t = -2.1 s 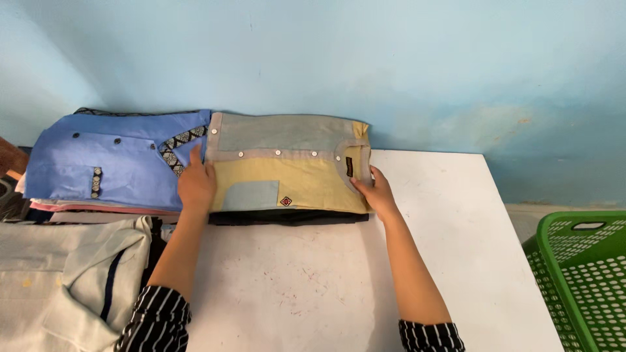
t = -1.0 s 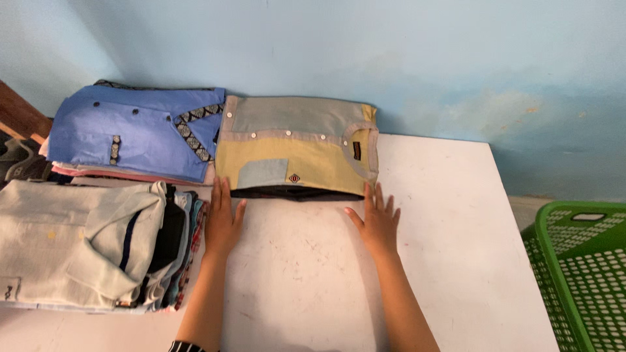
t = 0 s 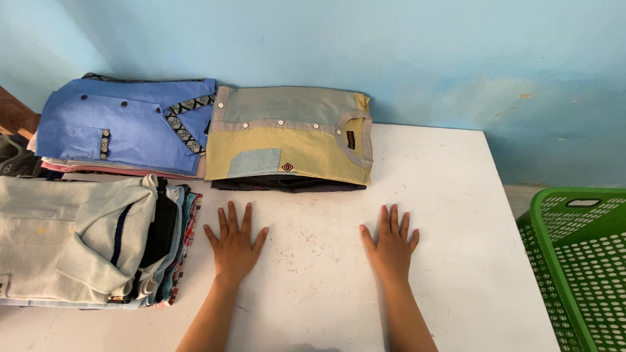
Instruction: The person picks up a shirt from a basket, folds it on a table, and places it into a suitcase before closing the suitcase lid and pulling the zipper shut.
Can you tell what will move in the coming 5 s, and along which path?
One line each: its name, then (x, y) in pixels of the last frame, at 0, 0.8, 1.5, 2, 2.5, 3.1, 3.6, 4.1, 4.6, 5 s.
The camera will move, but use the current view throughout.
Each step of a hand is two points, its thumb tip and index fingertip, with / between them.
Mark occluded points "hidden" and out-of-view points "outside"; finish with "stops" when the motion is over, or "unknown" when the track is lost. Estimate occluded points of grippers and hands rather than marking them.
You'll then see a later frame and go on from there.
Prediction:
stack of folded clothes with yellow and grey shirt: (290, 137) (290, 137) (290, 137) (290, 137) (290, 137) (290, 137) (298, 140) (312, 177) (242, 233) hidden
left hand: (266, 231)/(248, 204) (260, 249)/(247, 224) outside (227, 348)/(232, 335) (245, 247)/(235, 242) (227, 166)/(217, 171) (235, 159)/(217, 168) (251, 182)/(246, 189) (107, 255)/(129, 257) unknown
right hand: (362, 228)/(386, 208) (356, 252)/(369, 230) outside outside/(369, 337) (340, 284)/(352, 265) (354, 172)/(362, 191) (346, 156)/(367, 169) (366, 196)/(371, 204) (388, 269)/(402, 269) (254, 345)/(341, 242)

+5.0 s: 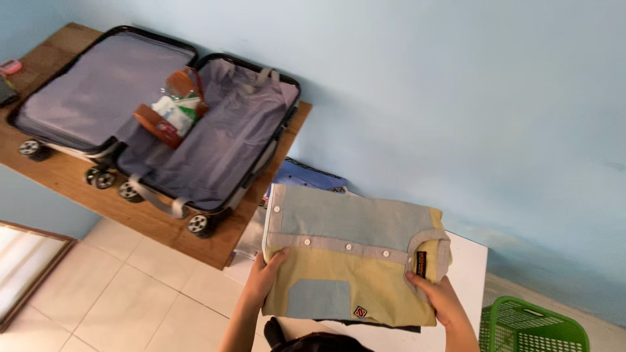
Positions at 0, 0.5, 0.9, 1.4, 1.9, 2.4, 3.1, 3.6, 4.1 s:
stack of folded clothes with yellow and grey shirt: (352, 256) (185, 156) (149, 109) (175, 122) (187, 113) (184, 90) (223, 122) stops
left hand: (283, 251)/(284, 252) (127, 195)/(144, 189) (135, 168)/(145, 165) (165, 165)/(177, 169) (179, 155)/(184, 163) (76, 181)/(50, 165) (64, 217)/(58, 198) (117, 237)/(121, 208) (153, 192)/(168, 174)
right hand: (411, 275)/(416, 266) (278, 138)/(294, 120) (206, 72)/(210, 58) (213, 87)/(218, 73) (211, 73)/(209, 41) (140, 123)/(157, 94) (187, 215)/(180, 193) (152, 215)/(155, 212) (131, 165)/(137, 151)

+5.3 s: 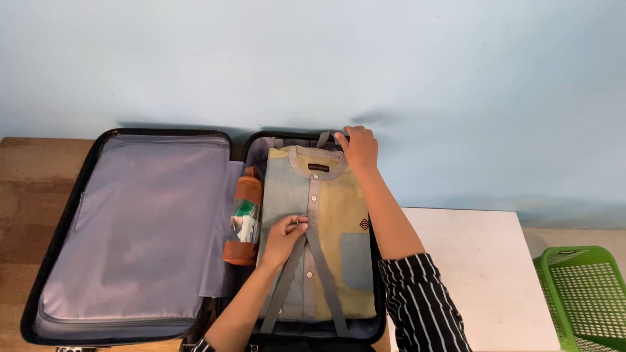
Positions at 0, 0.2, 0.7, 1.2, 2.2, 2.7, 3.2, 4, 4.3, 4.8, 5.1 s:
right hand: (336, 134)/(345, 131) (330, 139)/(343, 140) (317, 182)/(321, 170) (315, 194)/(326, 198) (315, 197)/(309, 171) (313, 200)/(312, 172) (312, 186)/(318, 177) (317, 194)/(311, 176) (316, 189)/(332, 201) (316, 203)/(320, 208) (316, 213)/(318, 218)

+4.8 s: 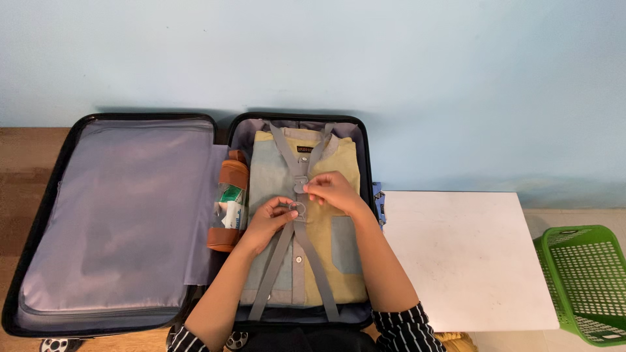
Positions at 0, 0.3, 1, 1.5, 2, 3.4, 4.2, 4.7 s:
left hand: (296, 214)/(295, 206) (297, 213)/(295, 205) (304, 180)/(297, 167) (282, 181)/(281, 177) (287, 189)/(285, 178) (293, 126)/(294, 133) (285, 158)/(286, 156) (299, 185)/(297, 192)
right hand: (305, 185)/(309, 190) (305, 195)/(308, 200) (310, 176)/(312, 179) (311, 167)/(308, 169) (306, 166)/(301, 169) (304, 132)/(307, 133) (307, 163)/(305, 160) (324, 161)/(326, 167)

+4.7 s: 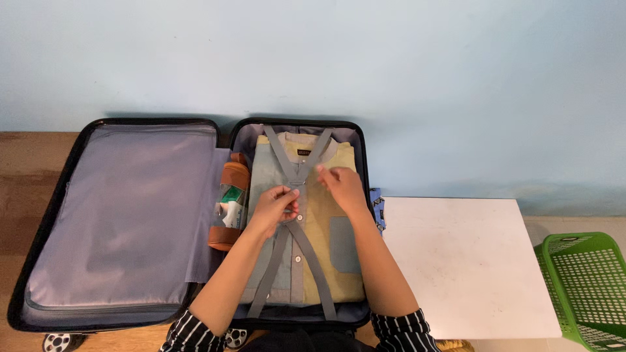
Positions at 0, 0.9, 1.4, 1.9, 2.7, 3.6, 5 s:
silver hard-shell suitcase: (207, 222) (207, 222) (207, 222) (207, 222) (207, 222) (232, 211) (193, 260)
brown and clear toiletry pouch: (230, 204) (230, 204) (230, 204) (230, 204) (221, 211) (224, 218) hidden
left hand: (297, 191)/(296, 198) (289, 212)/(282, 209) (285, 203)/(281, 199) (225, 222)/(190, 206) (247, 258)/(236, 224) outside/(50, 340) outside/(53, 335)
right hand: (322, 167)/(325, 173) (297, 180)/(299, 183) (295, 183)/(297, 189) (300, 190)/(305, 173) (234, 211)/(236, 194) outside/(17, 348) outside

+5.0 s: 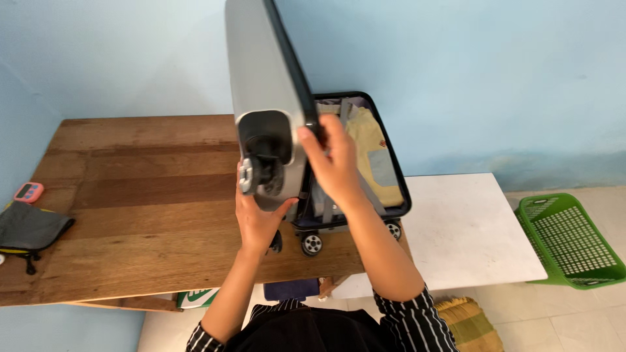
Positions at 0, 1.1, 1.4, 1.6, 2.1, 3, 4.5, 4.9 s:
silver hard-shell suitcase: (313, 137) (330, 138) (330, 138) (329, 142) (336, 143) (345, 146) (319, 146) (301, 145)
left hand: (296, 197)/(248, 168) (307, 209)/(310, 194) (246, 212)/(241, 196) (262, 209)/(261, 191) (262, 216)/(263, 215) (283, 229)/(293, 230) (254, 217)/(240, 208) (231, 211)/(218, 218)
right hand: (303, 131)/(308, 132) (402, 193)/(396, 197) (368, 213)/(386, 199) (295, 243)/(310, 229) (290, 217)/(287, 228) (294, 233)/(295, 233) (362, 233)/(369, 234) (305, 246)/(314, 248)

